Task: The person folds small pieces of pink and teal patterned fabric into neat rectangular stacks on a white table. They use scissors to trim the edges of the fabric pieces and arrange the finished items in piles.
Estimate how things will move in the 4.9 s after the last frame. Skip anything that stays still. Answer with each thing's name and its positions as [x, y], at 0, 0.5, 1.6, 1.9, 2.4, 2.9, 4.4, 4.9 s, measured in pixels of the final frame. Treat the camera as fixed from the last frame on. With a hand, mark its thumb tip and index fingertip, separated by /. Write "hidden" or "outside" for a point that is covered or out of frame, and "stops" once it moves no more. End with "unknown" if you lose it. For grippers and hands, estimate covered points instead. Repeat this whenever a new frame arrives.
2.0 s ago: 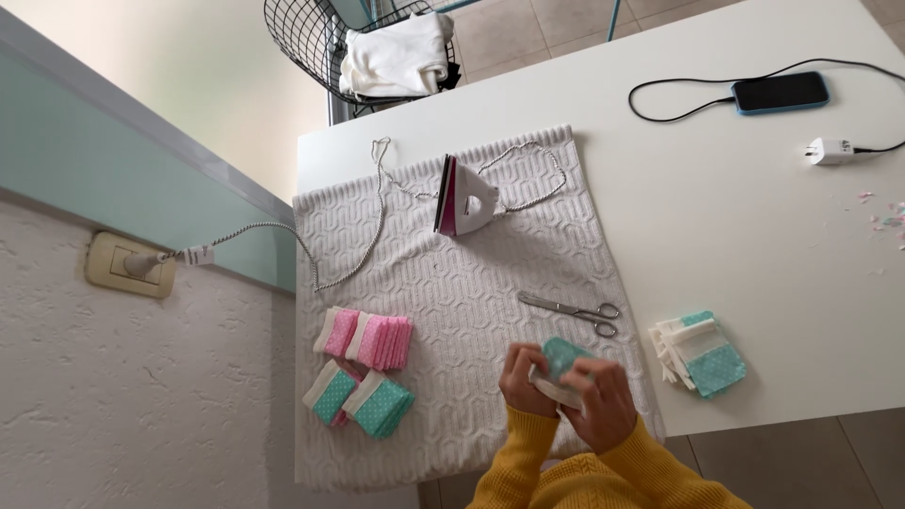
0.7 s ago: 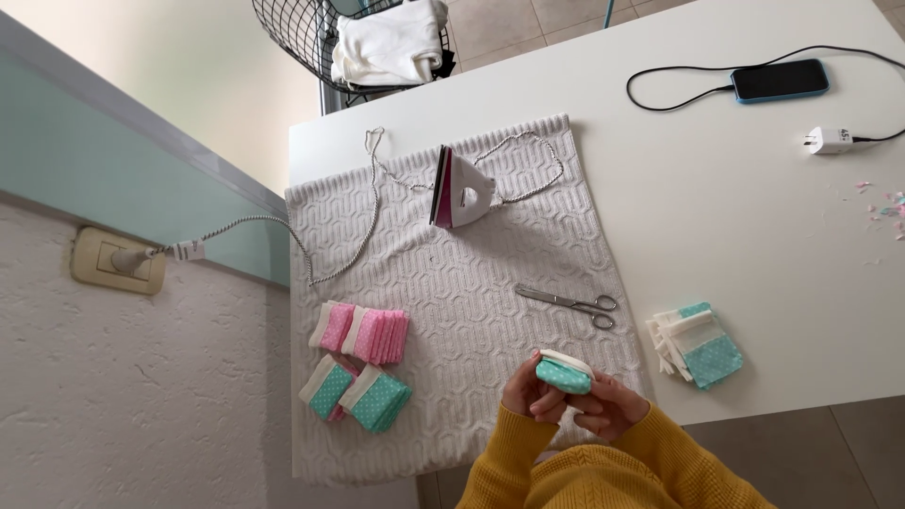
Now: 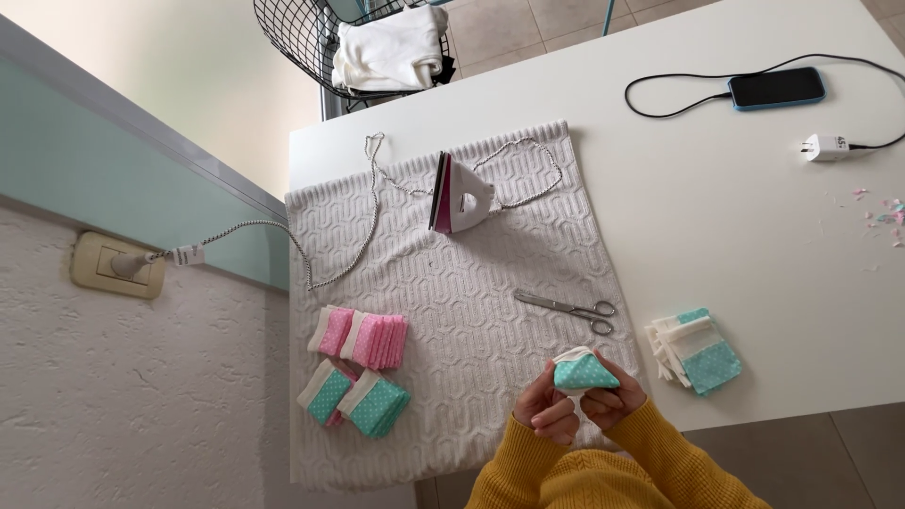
teal polka-dot fabric pouch with cream band: [583, 372] [569, 377] [565, 365] [572, 366] [569, 387] [568, 382] [596, 374] [606, 370]
left hand: [543, 363]/[562, 379] [531, 362]/[547, 375] [574, 390]/[547, 368] [565, 380]/[557, 373] [561, 370]/[562, 356] [533, 368]/[539, 364] [574, 377]/[564, 368] [549, 377]/[540, 370]
right hand: [602, 353]/[595, 368] [601, 364]/[588, 381] [588, 354]/[578, 344] [579, 382]/[583, 345] [588, 369]/[590, 338] [589, 373]/[588, 359] [612, 371]/[587, 352] [612, 373]/[610, 363]

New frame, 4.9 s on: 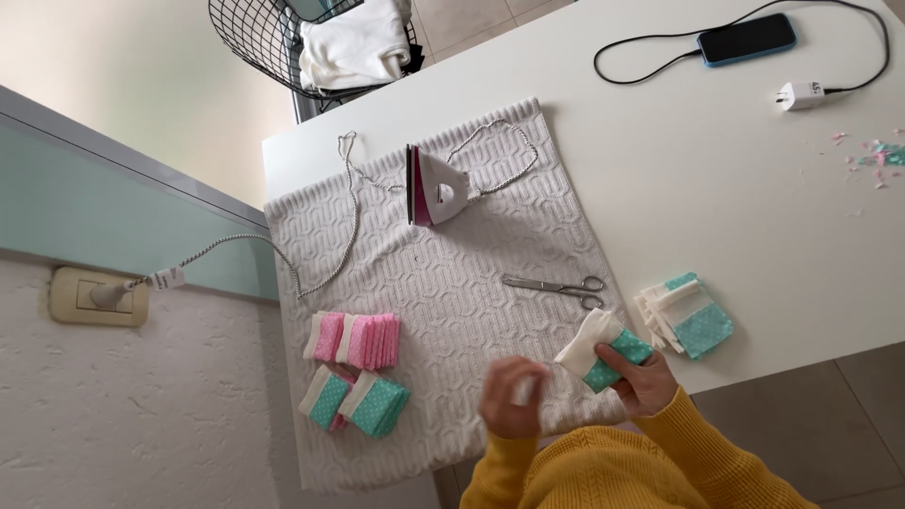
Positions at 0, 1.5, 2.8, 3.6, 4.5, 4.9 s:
teal polka-dot fabric pouch with cream band: [601, 351] [596, 374] [597, 402] [583, 389] [583, 373] [585, 364]
left hand: [539, 366]/[528, 361] [566, 378]/[551, 343] [566, 372]/[577, 358] [566, 373]/[563, 364] [563, 370]/[555, 347] [581, 380]/[564, 349]
right hand: [607, 353]/[604, 343] [596, 376]/[594, 356] [590, 385]/[593, 368] [589, 378]/[583, 366] [586, 365]/[590, 358] [600, 345]/[604, 351]

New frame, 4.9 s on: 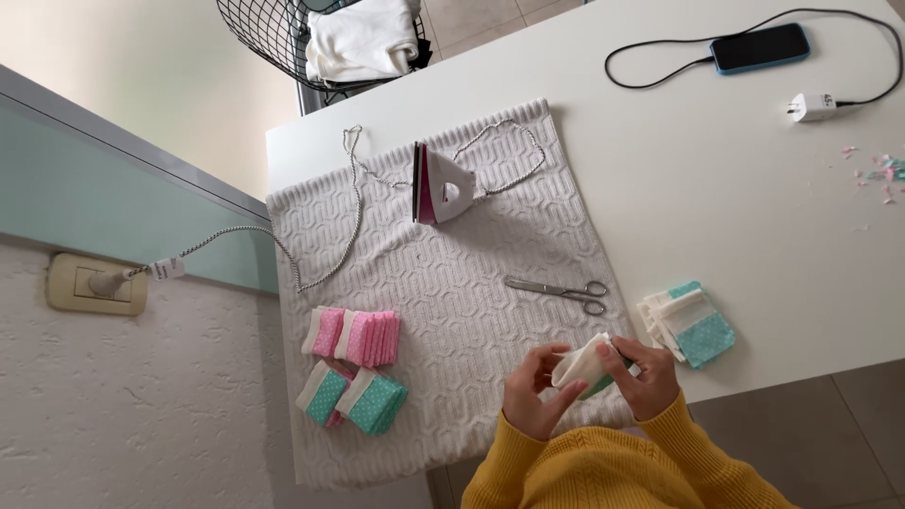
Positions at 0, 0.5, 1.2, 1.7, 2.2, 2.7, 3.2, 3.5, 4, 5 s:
teal polka-dot fabric pouch with cream band: [587, 366] [570, 355] [560, 360] [572, 350] [567, 363] [476, 385] [356, 424] [356, 419] [380, 390] [380, 402]
teal polka-dot fabric pouch with cream band: [697, 329] [697, 329] [697, 329] [697, 329] [697, 329] [697, 329] [697, 329] [697, 329] [697, 329] [666, 352]
left hand: [583, 382]/[567, 350] [548, 341]/[539, 342] [553, 370]/[559, 360] [559, 370]/[555, 360] [560, 354]/[542, 341] [458, 375]/[451, 375] [348, 430]/[338, 426] [366, 417]/[361, 405] [389, 391]/[380, 374] [609, 329]/[616, 314]
right hand: [603, 348]/[606, 354] [585, 342]/[587, 325] [553, 370]/[556, 323] [575, 373]/[592, 323] [575, 361]/[571, 321] [502, 355]/[502, 353] [374, 393]/[371, 374] [373, 391]/[366, 373] [576, 360]/[577, 349] [677, 333]/[679, 327]

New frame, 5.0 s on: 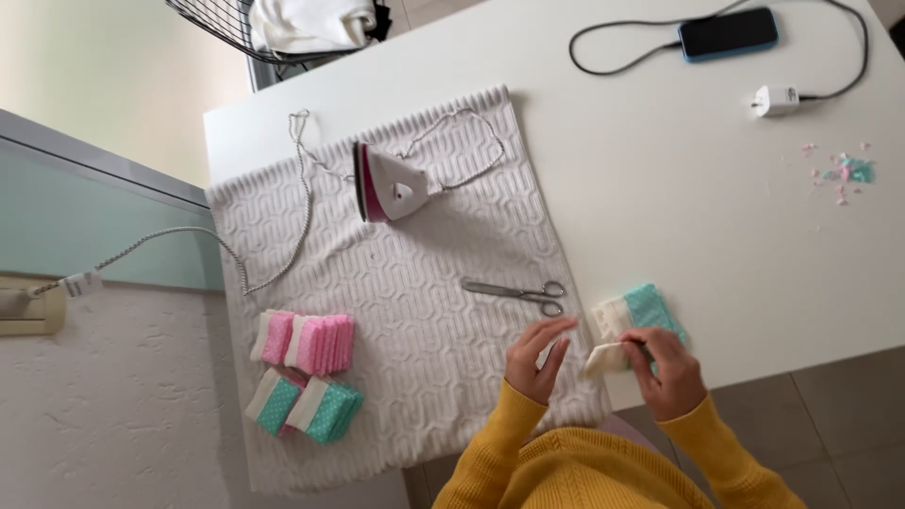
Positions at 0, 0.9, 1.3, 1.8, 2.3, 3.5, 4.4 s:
teal polka-dot fabric pouch with cream band: [617, 358] [527, 321] [520, 335] [518, 354] [552, 342] [549, 350] [546, 371]
left hand: [561, 336]/[568, 320] [523, 337]/[503, 325] [511, 339]/[500, 359] [514, 332]/[503, 314] [555, 373]/[551, 362] [511, 352]/[529, 356] [509, 339]/[533, 359]
right hand: [629, 338]/[631, 332] [536, 348]/[538, 334] [527, 349]/[535, 340] [517, 371]/[523, 368] [544, 329]/[546, 308] [568, 324]/[559, 351] [569, 335]/[546, 359]

